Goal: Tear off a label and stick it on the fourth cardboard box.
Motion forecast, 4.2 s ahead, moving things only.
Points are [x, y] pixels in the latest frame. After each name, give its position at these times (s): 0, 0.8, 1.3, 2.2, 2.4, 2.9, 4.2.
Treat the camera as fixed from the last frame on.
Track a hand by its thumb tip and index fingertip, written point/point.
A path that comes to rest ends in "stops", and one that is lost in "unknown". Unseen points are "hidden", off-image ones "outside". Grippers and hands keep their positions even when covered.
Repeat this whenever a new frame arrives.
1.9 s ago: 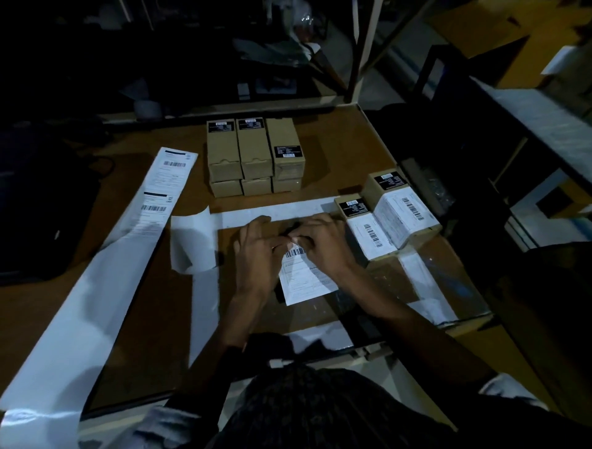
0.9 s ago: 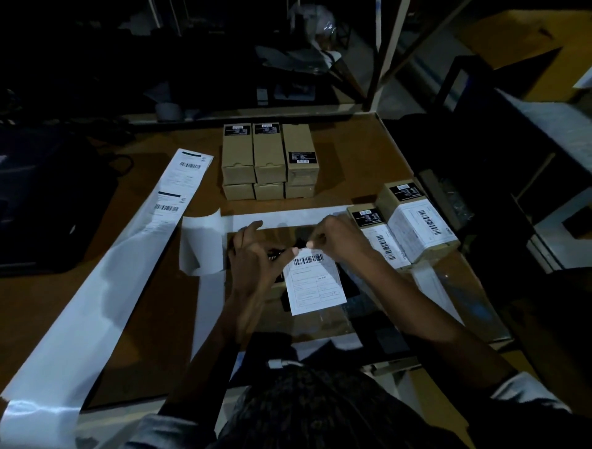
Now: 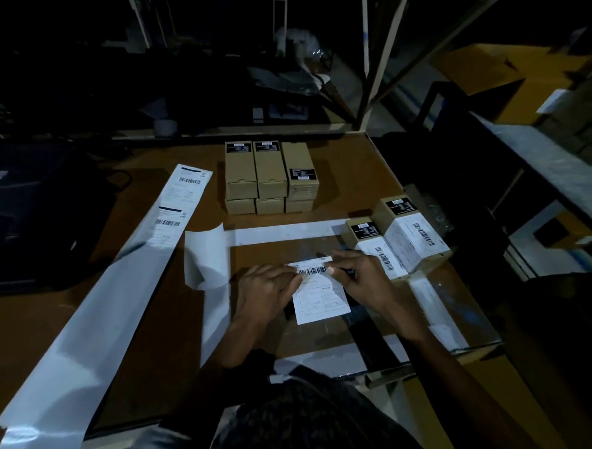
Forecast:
small cardboard box with black sticker: [298, 280] [291, 263] [290, 258] [291, 255] [290, 255] [290, 251] [286, 249]
white barcode shipping label: [316, 289] [309, 263] [305, 259] [309, 252] [309, 252] [305, 245] [300, 245]
left hand: [299, 279]/[294, 276] [307, 256]/[289, 253] [298, 253]/[284, 251] [283, 248]/[278, 224] [283, 252]/[278, 224] [277, 244]/[272, 234] [289, 244]/[278, 244]
right hand: [328, 270]/[326, 262] [323, 261]/[321, 246] [320, 258]/[319, 230] [307, 280]/[322, 248] [310, 279]/[322, 249] [305, 267]/[319, 240] [299, 261]/[305, 234]

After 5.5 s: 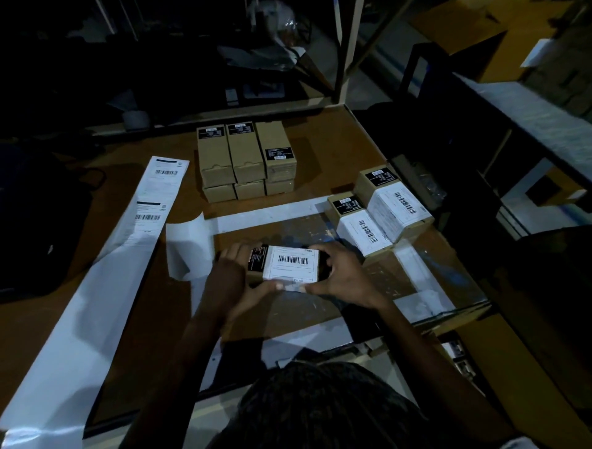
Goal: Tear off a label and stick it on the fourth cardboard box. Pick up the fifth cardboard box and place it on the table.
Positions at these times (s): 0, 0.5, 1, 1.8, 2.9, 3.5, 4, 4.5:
small cardboard box with black sticker: [282, 266] [288, 268] [326, 230] [366, 212] stops
white barcode shipping label: [291, 265] [296, 267] [335, 237] [373, 220] stops
small cardboard box with black sticker: [216, 156] [216, 156] [216, 156] [216, 156] [216, 156] [204, 160] [259, 262] [271, 283]
left hand: [283, 283]/[259, 246] [251, 259]/[256, 259] [296, 237]/[284, 202] [345, 217]/[334, 192] [200, 120]/[196, 116] [176, 126]/[183, 126] [217, 259]/[220, 258] [239, 299]/[238, 296]
right hand: [306, 288]/[310, 251] [305, 292]/[311, 251] [339, 266]/[363, 230] [365, 241]/[375, 226] [208, 184]/[210, 142] [231, 186]/[209, 156] [309, 259]/[291, 232] [313, 267]/[291, 237]

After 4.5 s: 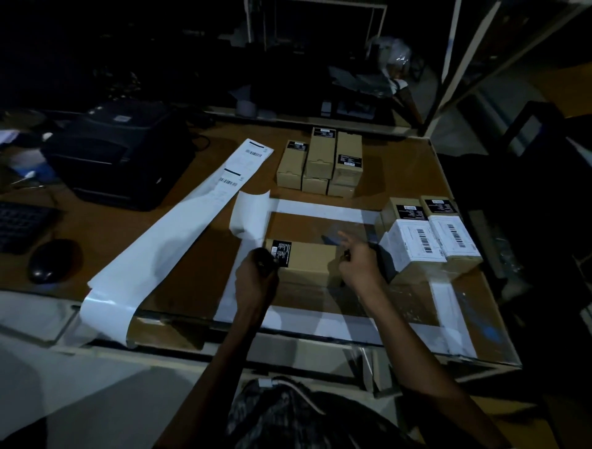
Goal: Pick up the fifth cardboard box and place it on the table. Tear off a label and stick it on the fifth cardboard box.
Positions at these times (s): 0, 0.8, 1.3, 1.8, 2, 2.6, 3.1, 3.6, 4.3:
white barcode shipping label: [225, 184] [225, 184] [225, 184] [236, 182] [234, 183] [233, 181] [224, 176] [212, 149] [177, 106]
long white label backing strip: [166, 241] [184, 237] [194, 235] [199, 234] [200, 234] [195, 231] [200, 231] [203, 223] [195, 228]
left hand: [275, 262]/[275, 260] [180, 222]/[180, 217] [175, 211]/[179, 206] [212, 198]/[214, 185] [210, 197]/[213, 189] [201, 181]/[202, 193] [179, 144]/[176, 154] [149, 100]/[153, 108] [106, 90]/[111, 95]
right hand: [345, 262]/[335, 230] [198, 206]/[201, 204] [205, 198]/[203, 193] [209, 203]/[211, 195] [206, 204]/[208, 196] [210, 207]/[209, 201] [224, 214]/[231, 207] [223, 221]/[236, 212] [224, 218]/[238, 212]

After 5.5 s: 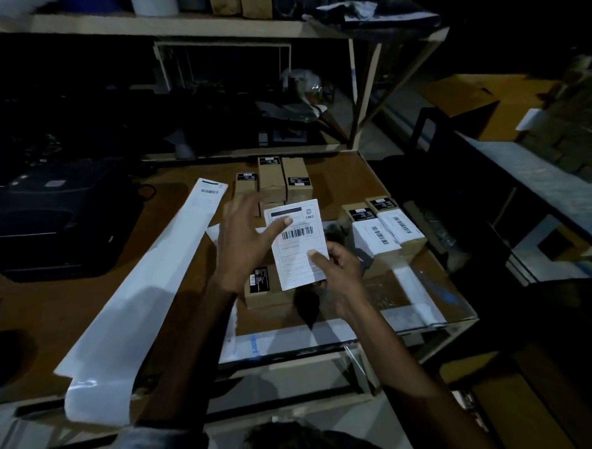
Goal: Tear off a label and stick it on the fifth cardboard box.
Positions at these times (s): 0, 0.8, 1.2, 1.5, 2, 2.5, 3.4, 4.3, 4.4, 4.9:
white barcode shipping label: [297, 243] [280, 273] [296, 282] [296, 280] [296, 282] [297, 282] [297, 284] [291, 279] stops
left hand: [288, 217]/[269, 198] [284, 238]/[278, 243] [295, 249]/[287, 255] [295, 250]/[288, 254] [297, 253]/[290, 254] [298, 253]/[290, 255] [297, 261]/[290, 257] [269, 263]/[252, 240] [269, 262]/[256, 239] [268, 263]/[267, 249]
right hand: [311, 252]/[310, 248] [281, 283]/[293, 288] [301, 284]/[326, 286] [301, 285]/[324, 284] [302, 287]/[321, 286] [303, 288]/[321, 285] [300, 286]/[313, 291] [278, 278]/[293, 253] [263, 290]/[276, 260] [284, 273]/[288, 258]

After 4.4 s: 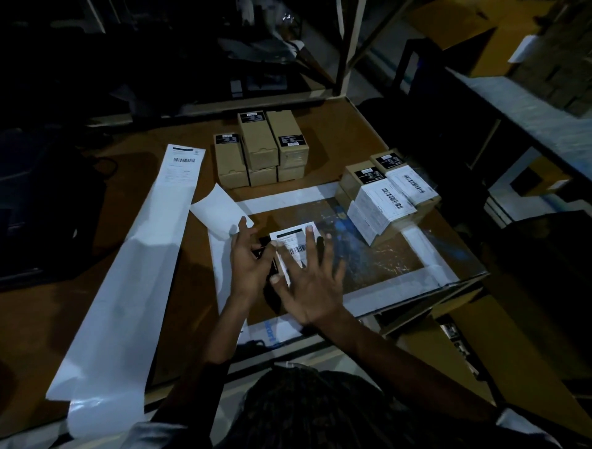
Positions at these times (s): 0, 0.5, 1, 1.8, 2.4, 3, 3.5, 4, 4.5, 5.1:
small cardboard box with black sticker: [283, 257] [283, 255] [286, 255] [287, 257] [289, 261] [287, 254] [284, 246] [284, 236] [283, 233] [278, 228]
white barcode shipping label: [297, 254] [299, 255] [308, 267] [309, 266] [309, 267] [303, 252] [300, 244] [298, 231] [297, 229] [289, 222]
left hand: [273, 240]/[256, 217] [272, 243]/[268, 226] [289, 237]/[289, 235] [286, 236]/[274, 245] [299, 258]/[287, 239] [297, 243]/[282, 224] [297, 249]/[277, 229] [298, 239]/[282, 221] [293, 241]/[280, 218] [286, 240]/[276, 212]
right hand: [273, 274]/[282, 239] [296, 254]/[294, 234] [303, 237]/[294, 234] [304, 227]/[319, 245] [318, 251]/[312, 233] [306, 245]/[306, 225] [317, 254]/[306, 226] [309, 246]/[305, 212] [310, 246]/[304, 217] [302, 240]/[308, 199]

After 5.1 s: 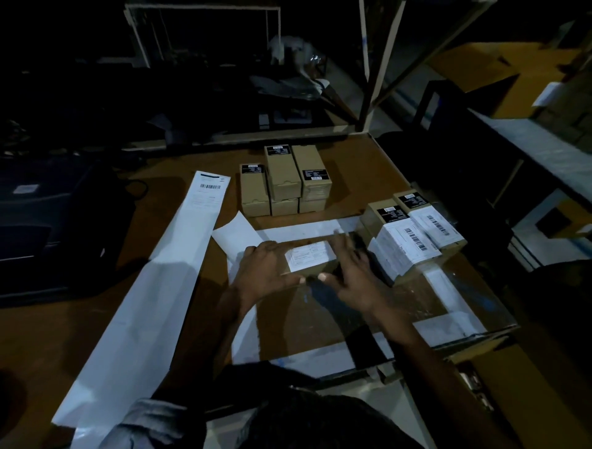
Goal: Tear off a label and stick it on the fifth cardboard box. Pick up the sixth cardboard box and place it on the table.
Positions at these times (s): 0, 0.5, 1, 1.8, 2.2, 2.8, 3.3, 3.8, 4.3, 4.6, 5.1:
small cardboard box with black sticker: [296, 260] [297, 259] [294, 260] [308, 294] [303, 297] [346, 268] [363, 253] [366, 246] stops
white barcode shipping label: [309, 256] [307, 255] [305, 255] [316, 293] [312, 300] [356, 276] [371, 260] [371, 253] stops
left hand: [305, 275]/[296, 244] [298, 269]/[284, 246] [294, 270]/[273, 247] [281, 320]/[289, 299] [307, 302]/[272, 269] [322, 271]/[304, 257] [353, 260]/[349, 249] [359, 259]/[356, 239] [300, 251]/[303, 241] [265, 210]/[260, 203] [282, 192]/[261, 176]
right hand: [321, 275]/[329, 234] [301, 272]/[310, 244] [306, 256]/[310, 236] [329, 312]/[341, 271] [318, 326]/[330, 288] [351, 305]/[378, 276] [369, 290]/[373, 277] [365, 287]/[372, 274] [329, 258]/[333, 250] [310, 195]/[306, 189] [276, 145]/[279, 140]

